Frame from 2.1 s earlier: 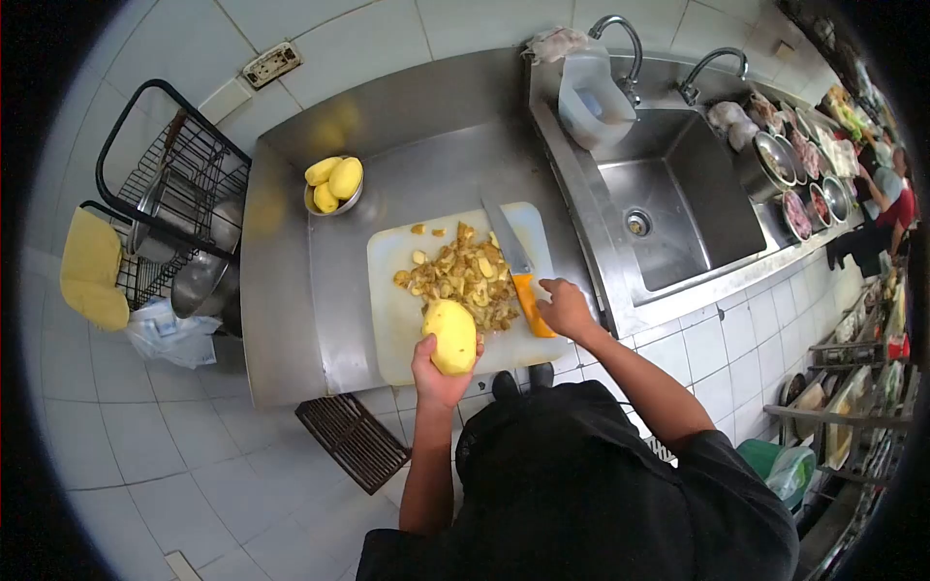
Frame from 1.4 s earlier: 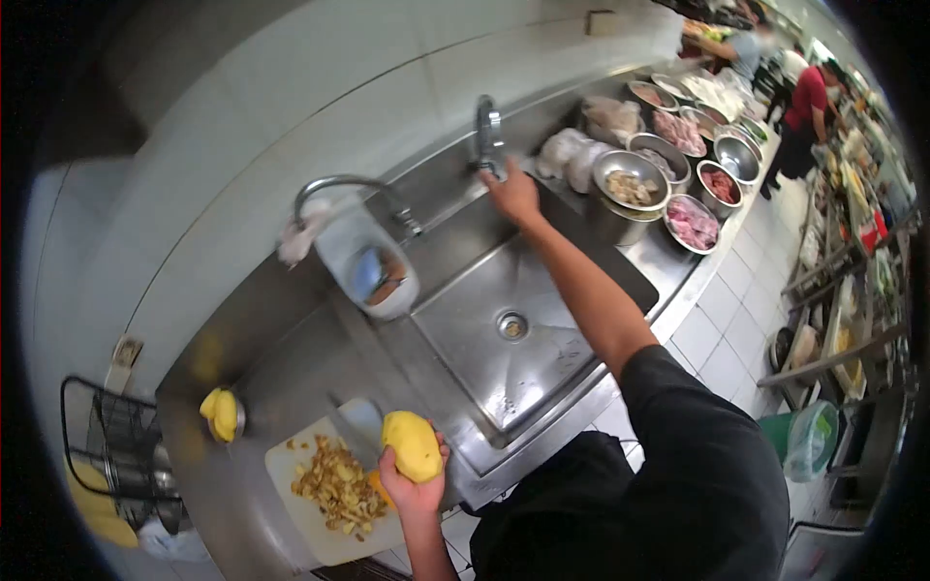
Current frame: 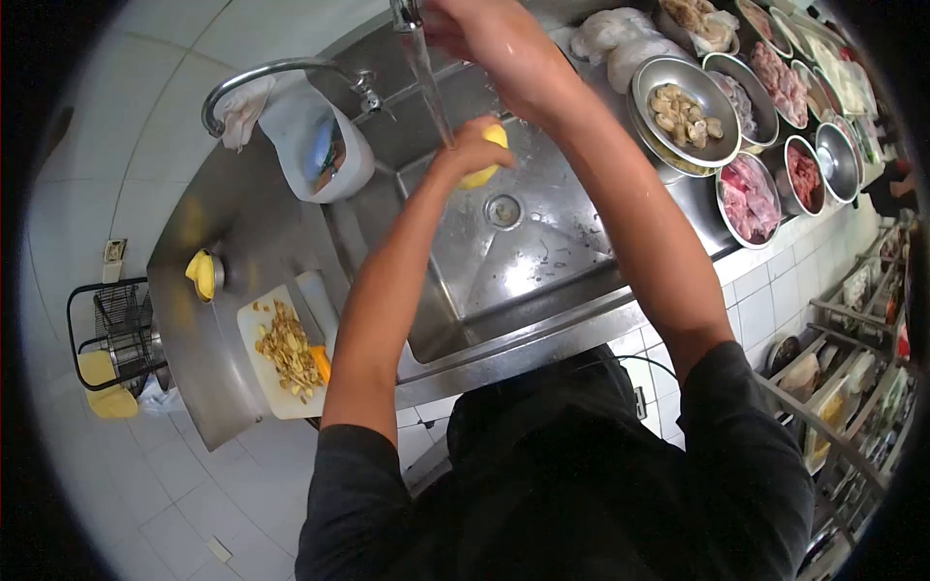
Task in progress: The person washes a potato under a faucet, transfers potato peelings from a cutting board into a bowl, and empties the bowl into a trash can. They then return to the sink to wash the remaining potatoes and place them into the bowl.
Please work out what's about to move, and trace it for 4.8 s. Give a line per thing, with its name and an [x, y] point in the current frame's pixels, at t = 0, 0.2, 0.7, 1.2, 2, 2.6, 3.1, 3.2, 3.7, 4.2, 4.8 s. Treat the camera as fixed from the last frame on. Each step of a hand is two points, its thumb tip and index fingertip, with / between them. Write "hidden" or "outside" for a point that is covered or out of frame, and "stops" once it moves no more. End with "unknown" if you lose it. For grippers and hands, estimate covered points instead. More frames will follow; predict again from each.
large peeled potato: [484, 155] [490, 158] [566, 140] [467, 236] [420, 306] [531, 171] [547, 198] [536, 186] [513, 198] [552, 260] [520, 256]
curved chrome faucet: [405, 12] [427, 15] outside outside stops
left hand: [511, 162]/[501, 138] [506, 171]/[504, 145] [590, 155]/[581, 132] [489, 232]/[471, 204] [436, 287]/[423, 272] [560, 131]/[570, 127] [577, 179]/[561, 161] [565, 168]/[548, 153] [363, 237]/[354, 220] [241, 375]/[244, 372] [283, 324]/[280, 319]
right hand: outside/[425, 25] outside/[395, 15] [520, 29]/[494, 29] [538, 170]/[542, 167] [525, 193]/[525, 187] [521, 139]/[522, 145] [523, 144]/[523, 141] [516, 138]/[521, 136] [500, 181]/[504, 186] [535, 252]/[545, 247] [547, 171]/[549, 175]

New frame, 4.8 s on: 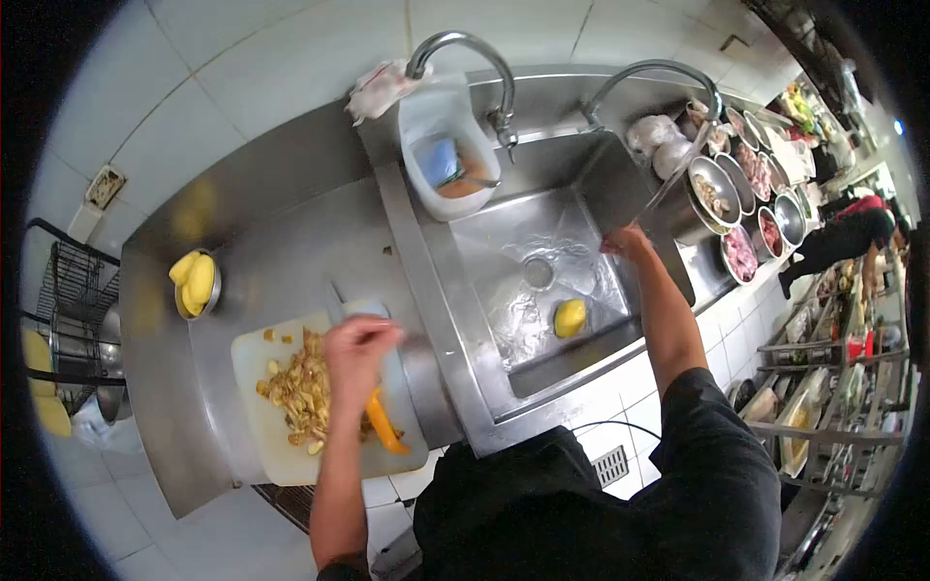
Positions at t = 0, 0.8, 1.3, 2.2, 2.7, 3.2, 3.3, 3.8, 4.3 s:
small steel bowl: [199, 286] [199, 286] [199, 286] [198, 287] [198, 300] [362, 326] [454, 304] [585, 282] [515, 324]
bunch of peeled potatoes: [193, 280] [193, 280] [193, 280] [194, 282] [195, 296] [359, 318] [453, 301] [538, 293] [583, 289]
curved chrome faucet: [666, 65] [666, 65] [649, 63] stops
left hand: [397, 337]/[394, 330] [612, 232]/[608, 222] [344, 299]/[335, 296] [202, 310]/[202, 313] [201, 330]/[202, 325] [337, 365]/[328, 343] [428, 340]/[419, 319] [590, 277]/[586, 272] [606, 234]/[586, 220]
right hand: [603, 234]/[603, 238] [642, 185]/[638, 177] [589, 130]/[596, 117] [590, 296]/[588, 297] [599, 251]/[600, 257] [548, 165]/[553, 159] [548, 191]/[542, 187] [590, 271]/[585, 280] [604, 255]/[590, 251]

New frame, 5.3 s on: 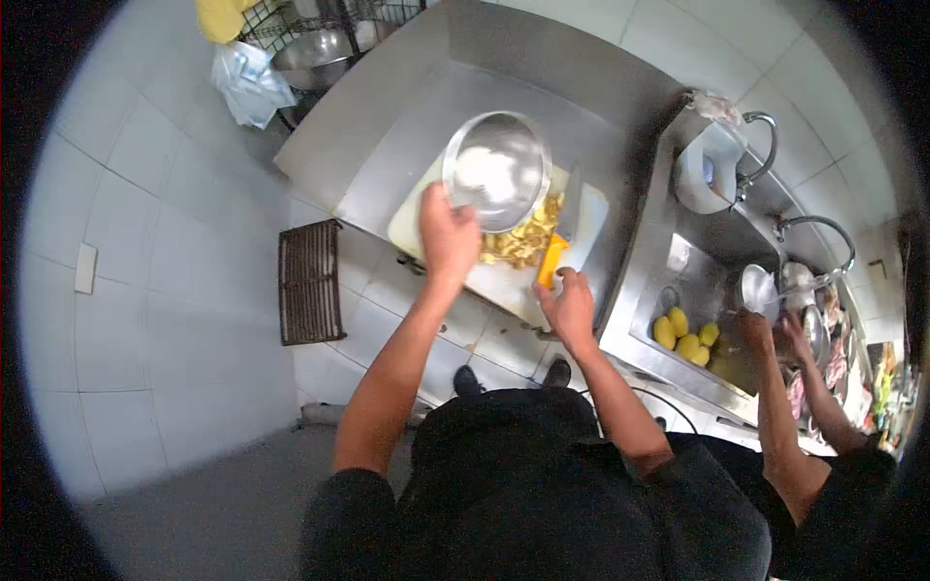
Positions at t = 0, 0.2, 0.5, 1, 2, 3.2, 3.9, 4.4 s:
orange-handled knife: [561, 235] [560, 236] [587, 199] [582, 215] [577, 212] [601, 155] stops
small steel bowl: [497, 171] [361, 211] [337, 280] [412, 267] [419, 321] [466, 321] [444, 309] [446, 311]
pile of potato peelings: [520, 235] [520, 235] [520, 235] [520, 235] [520, 235] [498, 217] [486, 220] [483, 240]
left hand: [471, 213]/[463, 200] [363, 254]/[355, 243] [338, 327]/[330, 322] [389, 329]/[378, 328] [408, 367]/[397, 371] [480, 354]/[469, 347] [463, 339]/[453, 339] [468, 341]/[459, 342]
right hand: [546, 288]/[566, 277] [535, 279]/[556, 263] [588, 237]/[600, 220] [590, 254]/[591, 245] [577, 222]/[583, 204] [502, 262]/[517, 236] [484, 255]/[494, 238] [489, 220]/[505, 193]

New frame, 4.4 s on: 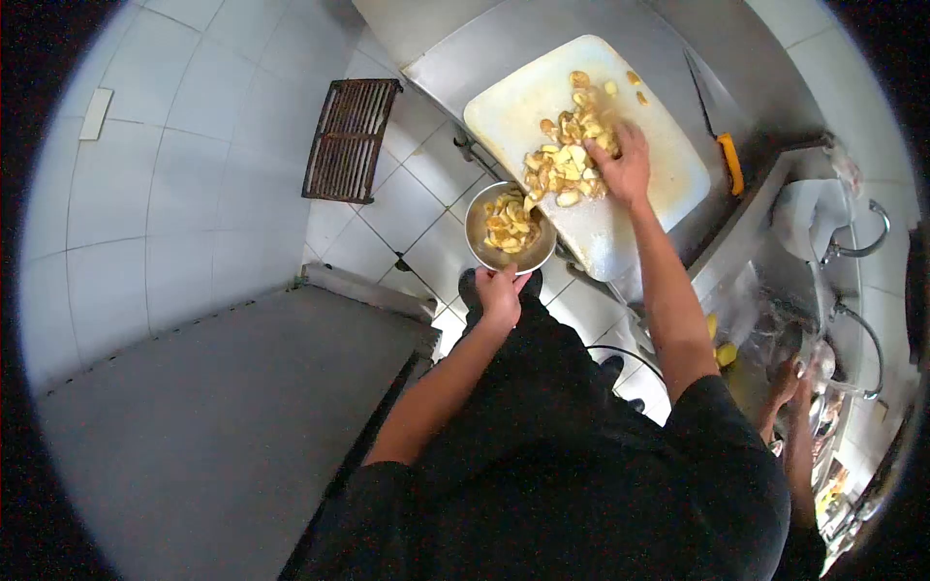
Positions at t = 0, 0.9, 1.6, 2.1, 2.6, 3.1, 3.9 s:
pile of potato peelings: [570, 160] [536, 179] [531, 183] [512, 206] [500, 222] [492, 230] [489, 235]
left hand: [514, 264]/[502, 260] [506, 256]/[495, 251] [503, 254]/[492, 250] [505, 252]/[494, 247] [499, 256]/[490, 252] [496, 258]/[487, 256] [495, 268]/[485, 259]
right hand: [591, 143]/[617, 123] [607, 96]/[626, 84] [582, 125]/[595, 106] [538, 163]/[550, 134] [525, 158]/[536, 140] [510, 214]/[502, 197] [534, 196]/[539, 169]

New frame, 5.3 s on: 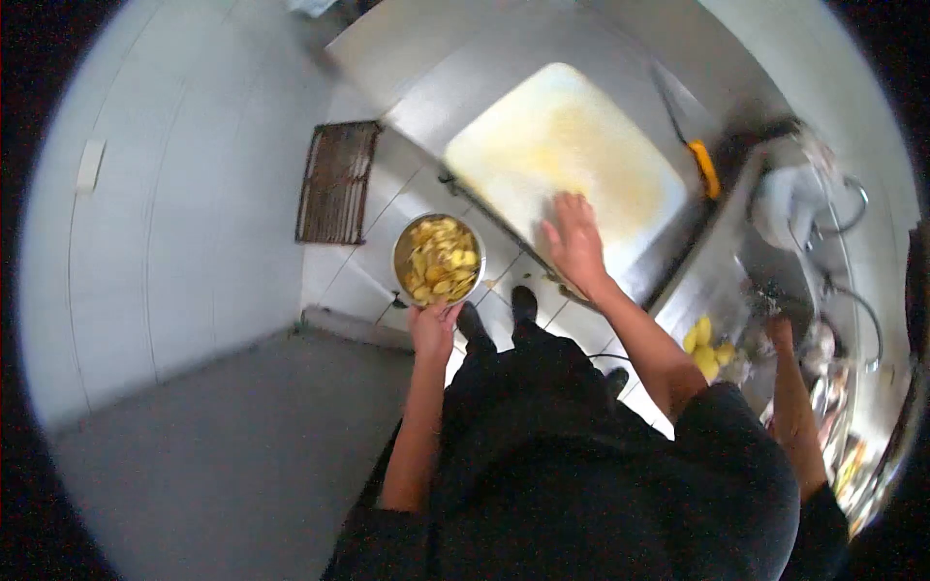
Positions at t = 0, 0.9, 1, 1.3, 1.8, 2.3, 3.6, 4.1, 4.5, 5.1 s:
small steel bowl: [439, 260] [486, 365] [495, 397] [508, 497] outside outside outside outside outside outside
white cutting board: [565, 174] [551, 226] [551, 226] [551, 226] [551, 226] [551, 226] [551, 226] [551, 226] [551, 226] hidden
pile of potato peelings: [439, 260] [486, 365] [496, 396] [510, 497] outside outside outside outside outside outside
left hand: [443, 297]/[432, 287] [509, 430]/[506, 430] [511, 454]/[511, 454] [549, 503]/[551, 498] [597, 550]/[597, 545] [643, 538]/[644, 532] [577, 504]/[572, 506] [663, 535]/[659, 534] [686, 531]/[683, 526] [732, 580]/[732, 579]
right hand: [548, 222]/[560, 195] [517, 342]/[509, 345] [520, 373]/[513, 375] [513, 482]/[506, 480] outside outside outside outside outside outside

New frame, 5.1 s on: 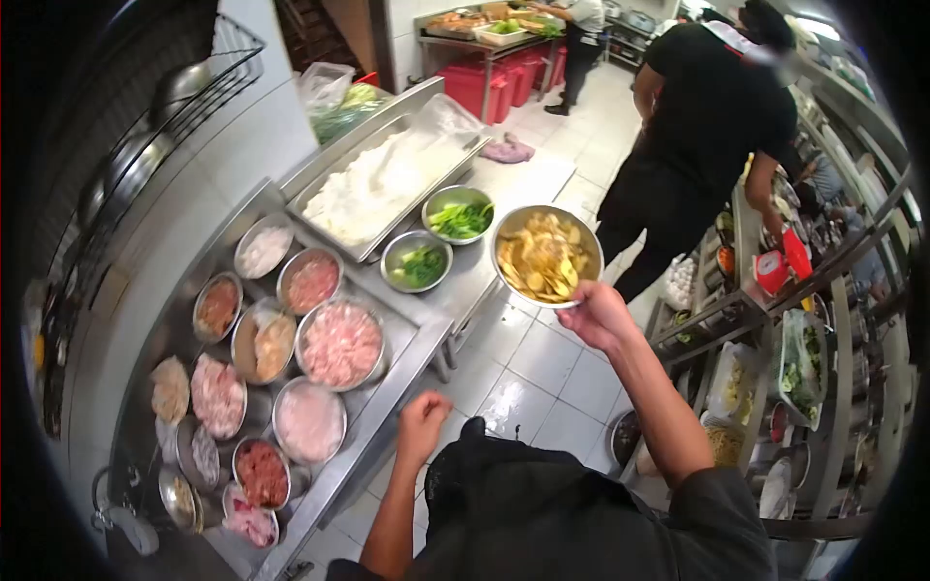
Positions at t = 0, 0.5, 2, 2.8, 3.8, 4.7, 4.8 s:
small steel bowl: [546, 256] [605, 150] [597, 60] [609, 58] [631, 52] [667, 72] [672, 78]
pile of potato peelings: [543, 257] [604, 150] [596, 61] [608, 58] [630, 52] [667, 72] [672, 78]
left hand: [444, 408]/[448, 403] [571, 221]/[570, 219] [553, 105]/[551, 106] [572, 49]/[571, 49] [613, 38]/[613, 38] [623, 47]/[623, 47] [624, 48]/[623, 49]
right hand: [572, 294]/[562, 284] [629, 173]/[621, 172] [607, 67]/[600, 69] [613, 60]/[611, 62] [631, 53]/[630, 55] [664, 72]/[665, 75] [670, 78]/[672, 81]

